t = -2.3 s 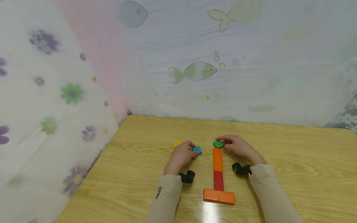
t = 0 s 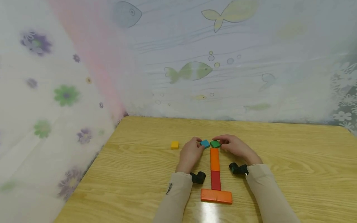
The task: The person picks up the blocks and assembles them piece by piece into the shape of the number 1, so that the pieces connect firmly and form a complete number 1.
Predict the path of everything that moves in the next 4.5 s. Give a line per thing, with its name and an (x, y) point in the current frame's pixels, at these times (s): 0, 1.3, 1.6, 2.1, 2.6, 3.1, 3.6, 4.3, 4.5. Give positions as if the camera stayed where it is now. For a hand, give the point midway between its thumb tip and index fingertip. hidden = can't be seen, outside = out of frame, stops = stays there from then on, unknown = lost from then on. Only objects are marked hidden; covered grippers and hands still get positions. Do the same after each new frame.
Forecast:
left hand: (201, 143) (204, 144) (204, 145) (205, 145) (205, 144) (204, 143) (202, 142) (193, 139) (189, 138)

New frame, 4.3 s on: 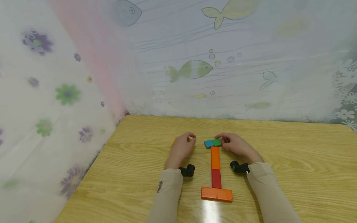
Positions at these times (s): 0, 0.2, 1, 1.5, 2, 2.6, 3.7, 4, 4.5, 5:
small yellow square block: (173, 142) (174, 142) (175, 142) (176, 142) (177, 143) (180, 143) (183, 141) (185, 142) (188, 143) (191, 143)
left hand: (194, 138) (190, 136) (176, 136) (177, 141) (178, 143) (181, 144) (185, 141) (187, 142) (188, 142) (191, 142)

